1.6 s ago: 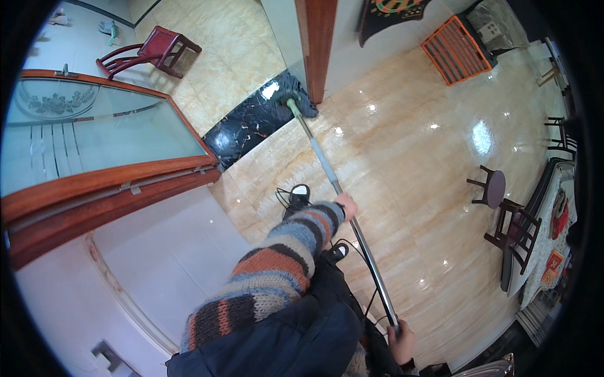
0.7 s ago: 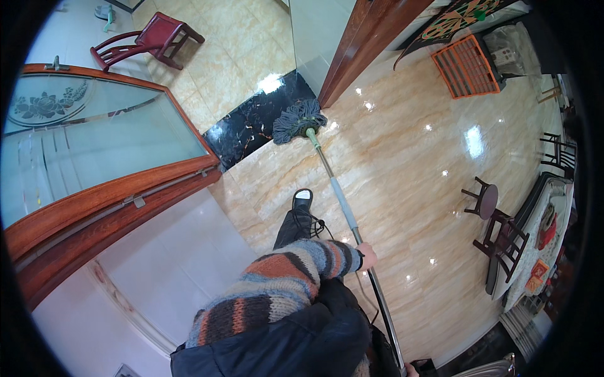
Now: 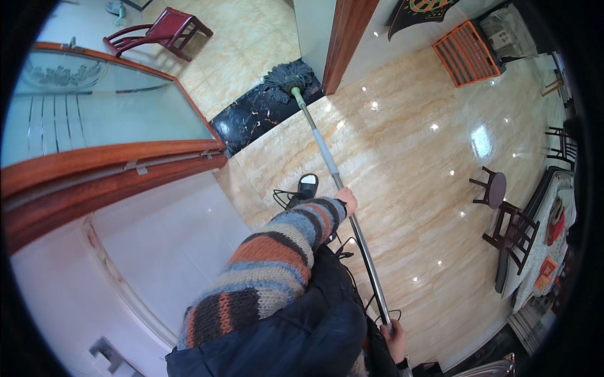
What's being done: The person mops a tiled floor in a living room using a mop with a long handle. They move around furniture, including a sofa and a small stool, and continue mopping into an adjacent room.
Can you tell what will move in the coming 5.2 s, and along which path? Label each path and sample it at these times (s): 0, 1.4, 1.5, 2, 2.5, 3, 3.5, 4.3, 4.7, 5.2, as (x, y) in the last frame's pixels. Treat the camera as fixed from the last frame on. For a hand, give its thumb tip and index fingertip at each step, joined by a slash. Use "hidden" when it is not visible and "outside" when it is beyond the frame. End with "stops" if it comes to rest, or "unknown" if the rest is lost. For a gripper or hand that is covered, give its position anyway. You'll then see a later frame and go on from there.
long-handled string mop: (334, 172) (276, 128) (283, 145) (293, 219) (288, 209) (241, 106) (267, 76) outside outside (257, 72)
left hand: (347, 208)/(345, 207) (307, 163)/(307, 163) (314, 182)/(314, 181) (330, 239)/(329, 233) (346, 204)/(345, 204) (302, 117)/(301, 108) (323, 117)/(323, 126) (230, 31)/(231, 34) (215, 22)/(217, 20) (274, 144)/(282, 144)
right hand: (383, 330)/(388, 324) (372, 303)/(368, 292) (386, 315)/(385, 308) (412, 333)/(409, 320) (448, 347)/(453, 327) (344, 311)/(323, 264) (342, 247)/(342, 220) (247, 27)/(245, 13) (242, 11)/(248, 2) (287, 225)/(301, 217)

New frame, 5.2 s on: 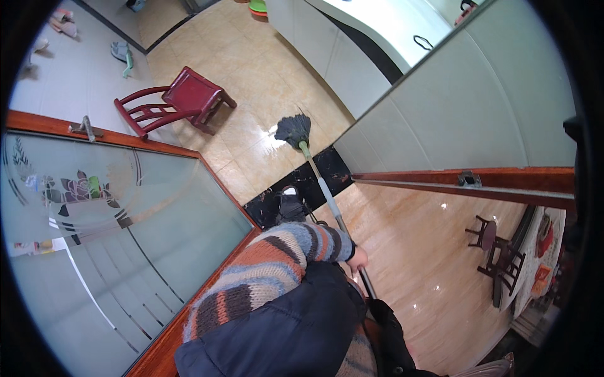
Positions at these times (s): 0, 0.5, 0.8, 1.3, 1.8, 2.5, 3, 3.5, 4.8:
long-handled string mop: (336, 211) (334, 168) (294, 93) (292, 91) (332, 193) (287, 69) (304, 82) (320, 146) (290, 123)
left hand: (352, 270)/(357, 268) (344, 228)/(347, 225) (312, 146)/(315, 141) (313, 146)/(320, 128) (341, 256)/(342, 253) (300, 113)/(303, 110) (314, 141)/(322, 130) (331, 196)/(334, 192) (322, 180)/(322, 176)
right hand: (397, 339)/(395, 330) (366, 310)/(371, 293) (327, 202)/(333, 178) (338, 195)/(334, 182) (367, 351)/(364, 335) (307, 145)/(308, 133) (317, 183)/(322, 169) (332, 320)/(341, 291) (352, 227)/(351, 202)

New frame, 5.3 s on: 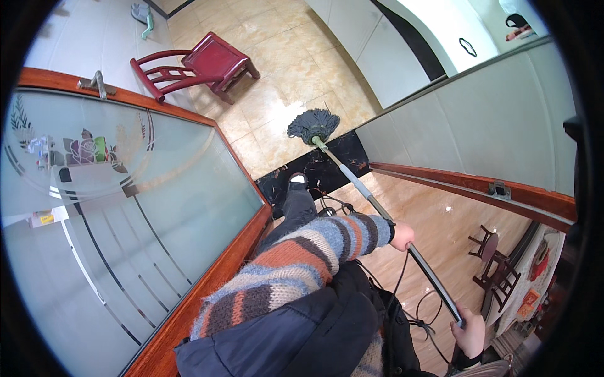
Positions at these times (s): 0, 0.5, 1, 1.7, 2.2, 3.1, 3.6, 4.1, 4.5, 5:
long-handled string mop: (368, 196) (302, 130) (276, 149) (302, 79) (310, 78) (302, 190) (310, 126) (292, 49) (312, 63) (355, 174)
left hand: (404, 246)/(403, 242) (338, 176)/(337, 172) (336, 177)/(329, 175) (347, 110)/(345, 109) (349, 115)/(349, 115) (357, 201)/(352, 200) (365, 132)/(363, 136) (304, 132)/(302, 112) (333, 149)/(340, 128) (376, 239)/(379, 237)
right hand: (455, 327)/(461, 307) (391, 257)/(392, 231) (439, 225)/(421, 201) (428, 165)/(410, 137) (401, 204)/(391, 170) (465, 274)/(445, 259) (473, 228)/(450, 195) (339, 99)/(336, 86) (419, 181)/(414, 153) (425, 328)/(431, 310)

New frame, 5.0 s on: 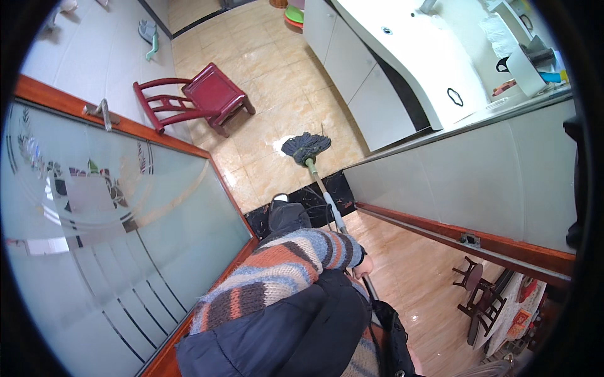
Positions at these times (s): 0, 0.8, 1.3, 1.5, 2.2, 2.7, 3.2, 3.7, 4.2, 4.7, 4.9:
long-handled string mop: (339, 221) (280, 28) (290, 79) (305, 112) (360, 157) (445, 300) (453, 367) (452, 370) (493, 338) (533, 284) (544, 268)
left hand: (356, 278)/(358, 276) (276, 106)/(281, 90) (304, 127)/(316, 119) (321, 173)/(322, 169) (385, 138)/(368, 138) (469, 294)/(460, 282) outside (521, 330)/(524, 324) (530, 246)/(530, 245) (551, 228)/(552, 227) (566, 236)/(568, 237)
right hand: (397, 357)/(404, 341) (318, 76)/(319, 67) (339, 170)/(343, 152) (371, 237)/(380, 214) (357, 341)/(360, 335) (375, 323)/(378, 316) (424, 339)/(435, 334) (457, 363)/(452, 364) (498, 340)/(496, 342) (537, 289)/(535, 291) (548, 276)/(546, 277)

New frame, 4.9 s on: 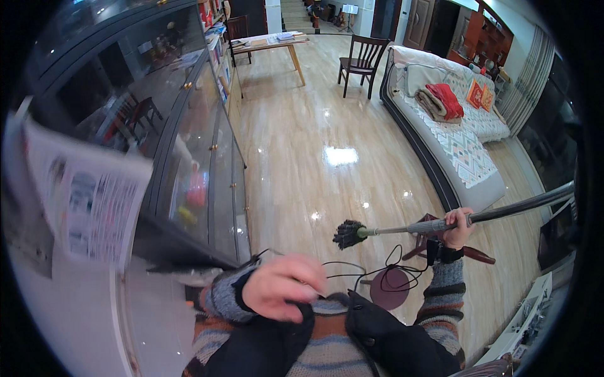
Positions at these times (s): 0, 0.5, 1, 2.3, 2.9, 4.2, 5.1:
long-handled string mop: (429, 226) (389, 108) (380, 70) (332, 18) (343, 18) (372, 22) (395, 24)
left hand: (294, 316)/(309, 292) (333, 45)/(365, 29) (312, 31)/(317, 26) (306, 29)/(307, 30) (312, 24)/(313, 25) outside (379, 3)/(379, 2)
right hand: (459, 210)/(460, 215) (399, 90)/(401, 93) (388, 60)/(390, 61) (336, 15)/(336, 15) (347, 14)/(347, 14) (377, 19)/(375, 19) (398, 21)/(397, 21)

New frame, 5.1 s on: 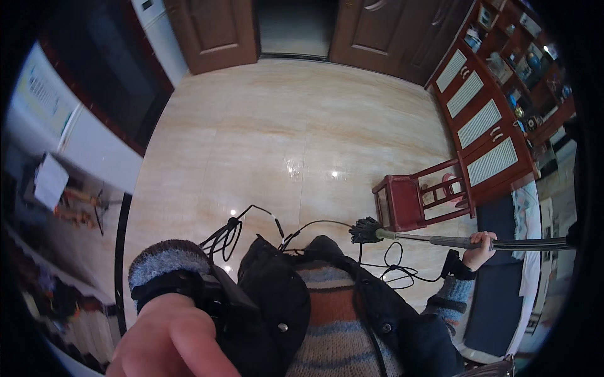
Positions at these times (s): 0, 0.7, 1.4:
long-handled string mop: (455, 242) (388, 70) (326, 8)
right hand: (486, 232)/(484, 238) (400, 57)/(401, 58) (329, 3)/(333, 2)

